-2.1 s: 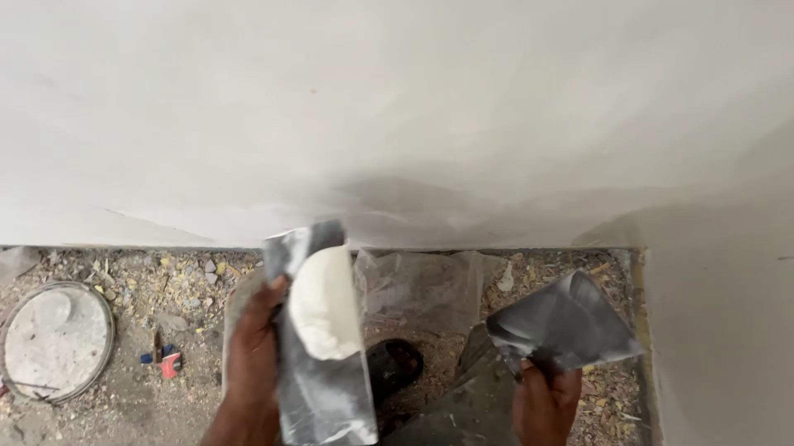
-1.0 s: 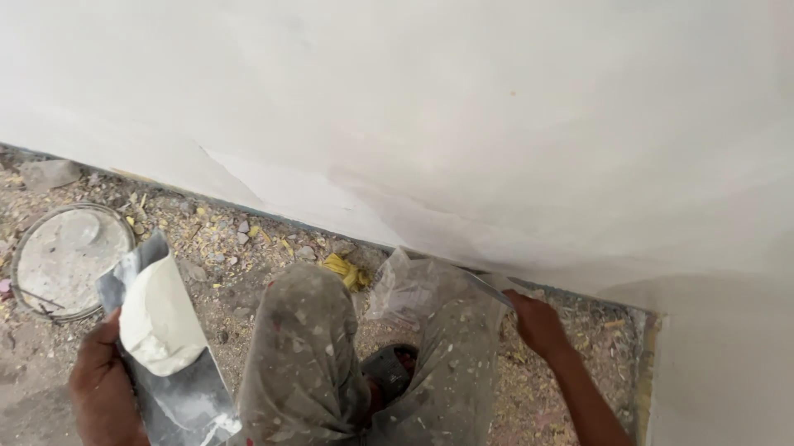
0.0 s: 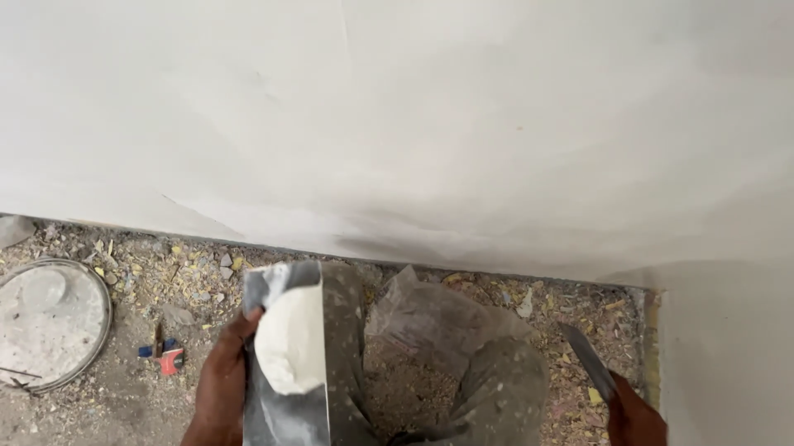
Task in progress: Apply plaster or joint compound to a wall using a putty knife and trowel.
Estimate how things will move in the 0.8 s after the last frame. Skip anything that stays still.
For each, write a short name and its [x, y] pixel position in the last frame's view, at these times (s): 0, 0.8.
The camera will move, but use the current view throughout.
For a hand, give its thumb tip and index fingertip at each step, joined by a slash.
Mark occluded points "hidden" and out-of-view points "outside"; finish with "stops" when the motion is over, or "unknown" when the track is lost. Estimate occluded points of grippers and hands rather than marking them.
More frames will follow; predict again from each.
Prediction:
steel putty blade with white smears: [285, 357] [250, 389]
left hand: [247, 314]/[279, 312] [202, 351]/[225, 344]

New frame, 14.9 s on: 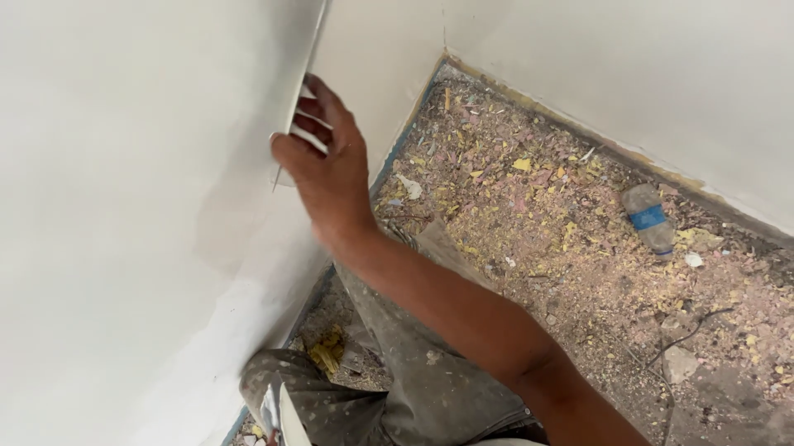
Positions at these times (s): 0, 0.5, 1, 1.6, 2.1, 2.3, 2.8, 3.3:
steel putty blade with white smears: hidden hidden [223, 386] [326, 392] outside outside outside [267, 440]
dark steel putty blade: [301, 87] [208, 412] [428, 238] [302, 275] [398, 195] [385, 198] [375, 190] [331, 153]
right hand: [274, 147]/[304, 84] [283, 396]/[266, 379] [425, 293]/[430, 259] [319, 296]/[306, 269] [404, 217]/[400, 197] [388, 217]/[386, 202] [374, 205]/[376, 187] [321, 171]/[336, 155]

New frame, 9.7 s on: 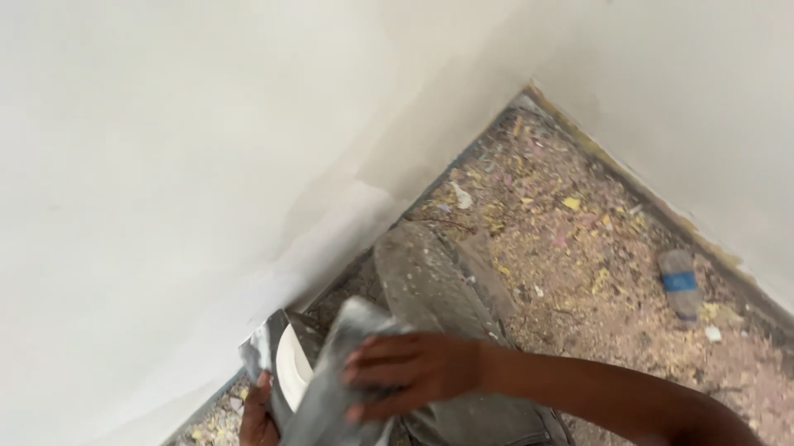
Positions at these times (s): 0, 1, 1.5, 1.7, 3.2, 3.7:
steel putty blade with white smears: [283, 365] [357, 375] [297, 398] [293, 395] [307, 385] [312, 386]
dark steel putty blade: [341, 378] [370, 252] [448, 212] [435, 224] [386, 159] [403, 159]
left hand: [248, 416]/[268, 379] [335, 384]/[335, 374] [257, 400]/[262, 381] [255, 397]/[260, 380] [270, 384]/[276, 366] [272, 384]/[282, 365]
right hand: [381, 400]/[356, 401] [390, 286]/[380, 259] [446, 239]/[448, 216] [433, 247]/[438, 227] [369, 175]/[389, 166] [402, 200]/[410, 177]

